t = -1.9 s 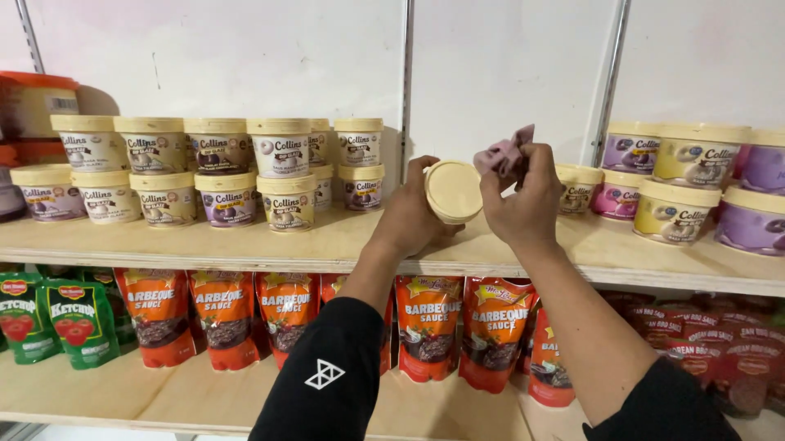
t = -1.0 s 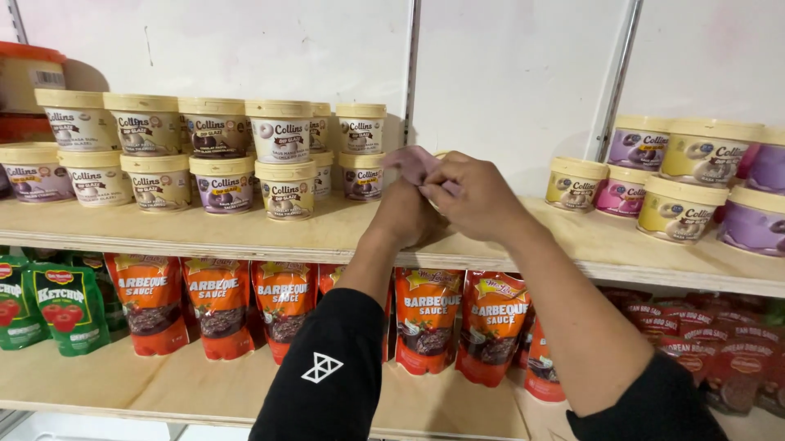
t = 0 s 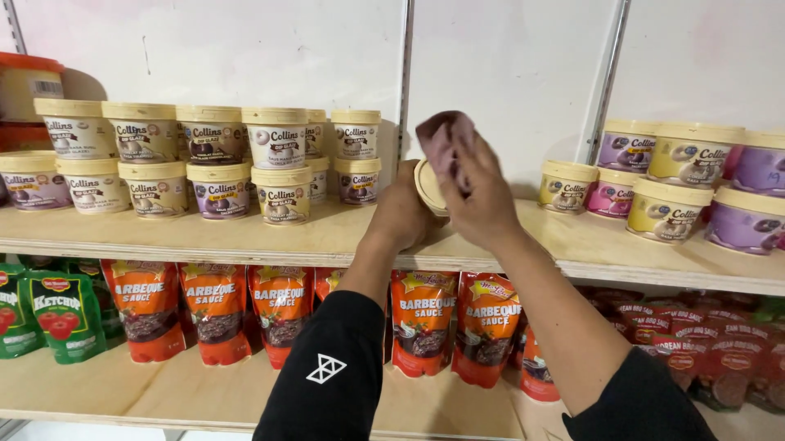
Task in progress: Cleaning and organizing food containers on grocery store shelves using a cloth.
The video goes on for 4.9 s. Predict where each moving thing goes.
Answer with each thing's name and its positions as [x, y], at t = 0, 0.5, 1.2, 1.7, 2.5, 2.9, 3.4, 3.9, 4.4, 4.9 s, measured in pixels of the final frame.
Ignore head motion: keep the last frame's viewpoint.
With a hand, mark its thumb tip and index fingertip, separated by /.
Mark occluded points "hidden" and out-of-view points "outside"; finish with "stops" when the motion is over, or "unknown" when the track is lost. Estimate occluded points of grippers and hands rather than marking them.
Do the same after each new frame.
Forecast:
mauve cleaning cloth: [445, 142] [439, 157] [488, 167] [470, 170] [463, 148] [470, 178] [459, 188] [457, 184] [449, 173] [464, 186]
white Collins glaze tub with cream lid: [433, 187] [423, 188] [443, 188] [428, 180] [418, 169] [430, 174] [421, 172] [412, 171] [413, 173] [432, 179]
left hand: [448, 217]/[419, 167] [441, 205]/[414, 160] [460, 195]/[434, 176] [433, 165]/[421, 154] [436, 192]/[427, 170] [435, 194]/[407, 166] [433, 183]/[406, 162] [447, 185]/[428, 165] [449, 190]/[432, 163] [440, 184]/[421, 154]
right hand: [449, 166]/[448, 153] [435, 173]/[450, 149] [472, 159]/[443, 169] [439, 177]/[446, 185] [425, 209]/[444, 171] [438, 216]/[449, 191] [436, 210]/[457, 152] [446, 191]/[447, 161] [454, 201]/[475, 133] [460, 204]/[483, 133]

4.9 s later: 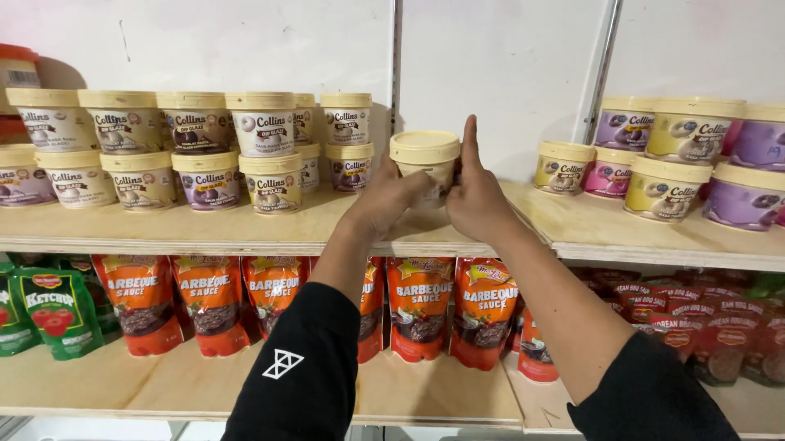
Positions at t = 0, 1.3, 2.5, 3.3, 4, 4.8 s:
mauve cleaning cloth: [457, 172] hidden [458, 159] [431, 205] [436, 220] [413, 186]
white Collins glaze tub with cream lid: [424, 165] [427, 179] [428, 176] [413, 150] [436, 155] [444, 184]
left hand: [433, 170]/[413, 140] [436, 186]/[401, 153] [435, 194]/[398, 134] [428, 167]/[379, 129] [443, 205]/[417, 167] [407, 167]/[407, 157]
right hand: [454, 190]/[476, 116] [457, 193]/[475, 123] [462, 186]/[480, 113] [454, 181]/[474, 140] [431, 159]/[452, 145] [420, 186]/[466, 153]

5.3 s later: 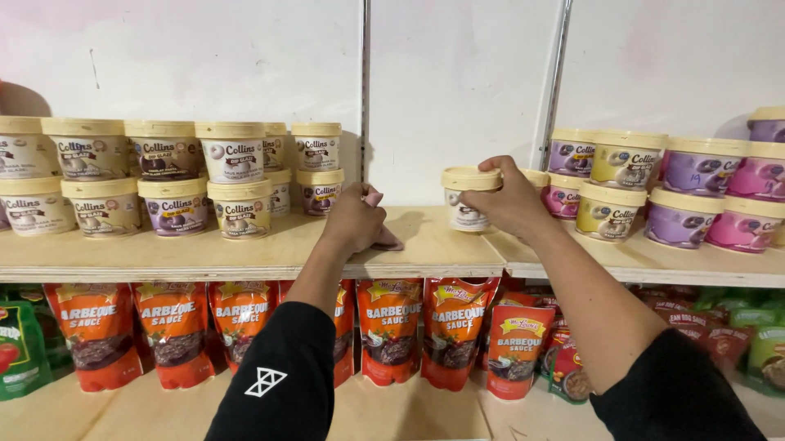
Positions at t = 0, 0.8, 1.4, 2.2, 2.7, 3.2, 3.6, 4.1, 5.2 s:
mauve cleaning cloth: [381, 227] [385, 230] [391, 229] [391, 229] [393, 228] [395, 227] [397, 225] [398, 224] [384, 217]
white Collins glaze tub with cream lid: [471, 198] [531, 142] [525, 145] [532, 146] [532, 145] [525, 143] stops
left hand: [381, 204]/[378, 198] [396, 249]/[381, 239] [397, 226]/[378, 228] [402, 226]/[382, 223] [400, 224]/[381, 220] [402, 217]/[387, 218] [404, 216]/[390, 217] [390, 198]/[390, 200] [355, 184]/[349, 173]
right hand: [464, 197]/[483, 170] [532, 142]/[549, 121] [525, 140]/[545, 120] [547, 141]/[545, 123] [529, 159]/[575, 121] [511, 191]/[533, 171] [514, 190]/[535, 179] [488, 194]/[528, 165] [387, 226]/[380, 222]

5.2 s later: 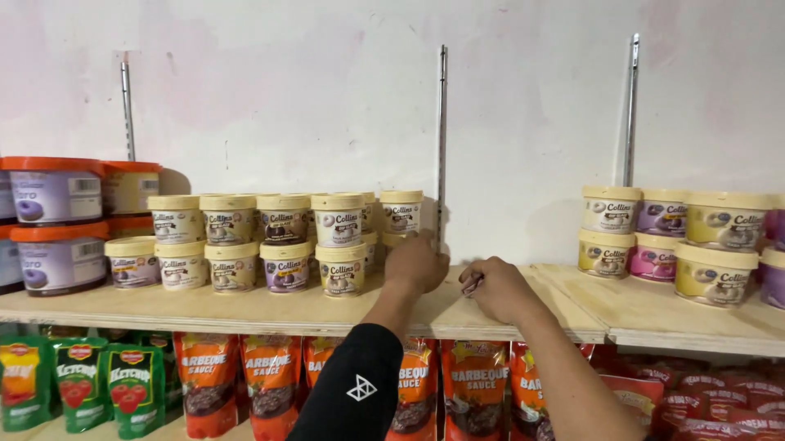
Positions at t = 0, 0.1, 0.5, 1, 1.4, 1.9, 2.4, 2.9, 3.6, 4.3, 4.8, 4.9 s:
mauve cleaning cloth: [471, 283] [472, 284] [480, 271] [490, 230] [455, 247] [465, 265] [472, 241] [468, 254] [478, 252] [485, 290] [482, 296] [481, 297]
white Collins glaze tub with cream lid: [401, 212] [401, 212] [405, 215] [447, 251] [445, 259] [452, 260] [449, 256] [455, 255] [453, 257] [460, 264] [460, 267] [464, 271]
left hand: [444, 253]/[436, 241] [433, 246]/[416, 223] [426, 224]/[401, 193] [452, 283]/[426, 221] [461, 297]/[445, 235] [468, 296]/[441, 245] [468, 289]/[440, 244] [466, 290]/[435, 230] [463, 296]/[455, 261] [473, 291]/[422, 239] [459, 288]/[425, 237] [465, 297]/[442, 241]
right hand: [475, 292]/[467, 288] [470, 291]/[465, 281] [471, 278]/[473, 270] [479, 244]/[503, 219] [462, 267]/[452, 252] [477, 269]/[466, 261] [463, 257]/[477, 237] [440, 273]/[457, 228] [468, 258]/[480, 228] [454, 269]/[487, 240] [462, 269]/[486, 251] [454, 269]/[496, 240]

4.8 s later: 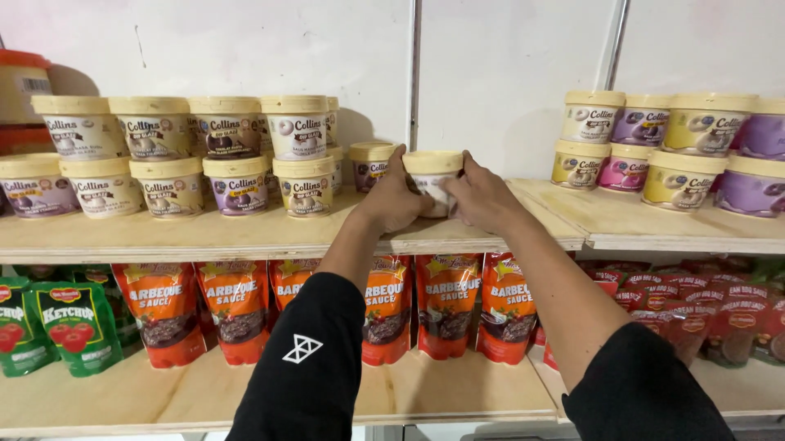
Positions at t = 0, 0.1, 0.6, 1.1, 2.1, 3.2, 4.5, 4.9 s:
white Collins glaze tub with cream lid: [433, 183] [438, 186] [433, 176] [431, 172] [456, 160] [449, 170] [447, 187] [504, 178]
left hand: [436, 202]/[397, 149] [444, 211]/[417, 154] [449, 204]/[407, 157] [452, 210]/[399, 145] [453, 205]/[425, 124] [452, 221]/[443, 194] [427, 199]/[419, 190] [421, 203]/[410, 202]
right hand: [440, 182]/[461, 164] [433, 181]/[473, 152] [428, 179]/[446, 176] [423, 180]/[450, 175] [441, 168]/[462, 155] [460, 156]/[460, 151] [433, 219]/[492, 146] [489, 208]/[526, 138]

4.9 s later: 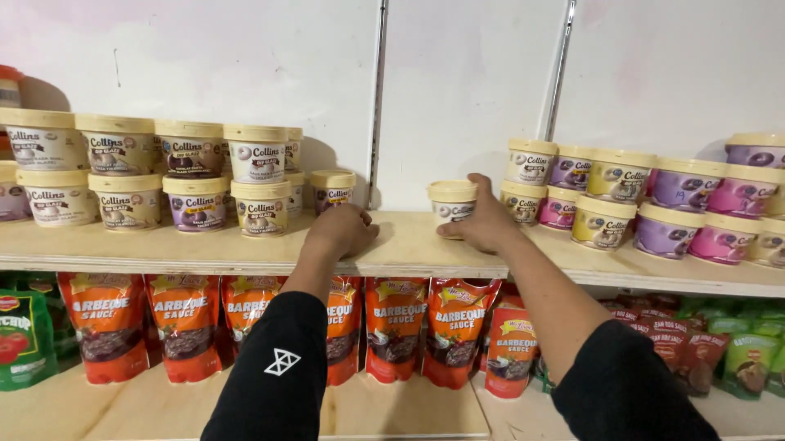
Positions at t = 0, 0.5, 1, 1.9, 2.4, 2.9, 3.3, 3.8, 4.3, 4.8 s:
mauve cleaning cloth: hidden hidden hidden hidden hidden hidden hidden [411, 211] [396, 220] [408, 202]
white Collins glaze tub with cream lid: [454, 208] [518, 219] [534, 218] [542, 218] [542, 221] [543, 219] [537, 215] stops
purple Collins glaze tub with cream lid: [332, 192] [332, 192] [332, 192] [332, 192] [332, 192] [332, 192] [332, 192] [332, 192] [323, 187] [350, 191]
left hand: [376, 229]/[368, 228] [384, 246]/[380, 249] [437, 239]/[429, 237] [441, 239]/[426, 234] [443, 238]/[429, 233] [444, 236]/[429, 232] [434, 240]/[430, 243] [420, 213]/[407, 201] [327, 204]/[304, 163] [353, 209]/[325, 155]
right hand: [437, 236]/[473, 173] [514, 245]/[551, 190] [534, 241]/[588, 190] [566, 221]/[573, 201] [565, 221]/[573, 202] [562, 227]/[579, 201] [555, 219]/[582, 186] [425, 241]/[414, 197] [393, 231]/[401, 230] [399, 205]/[405, 217]

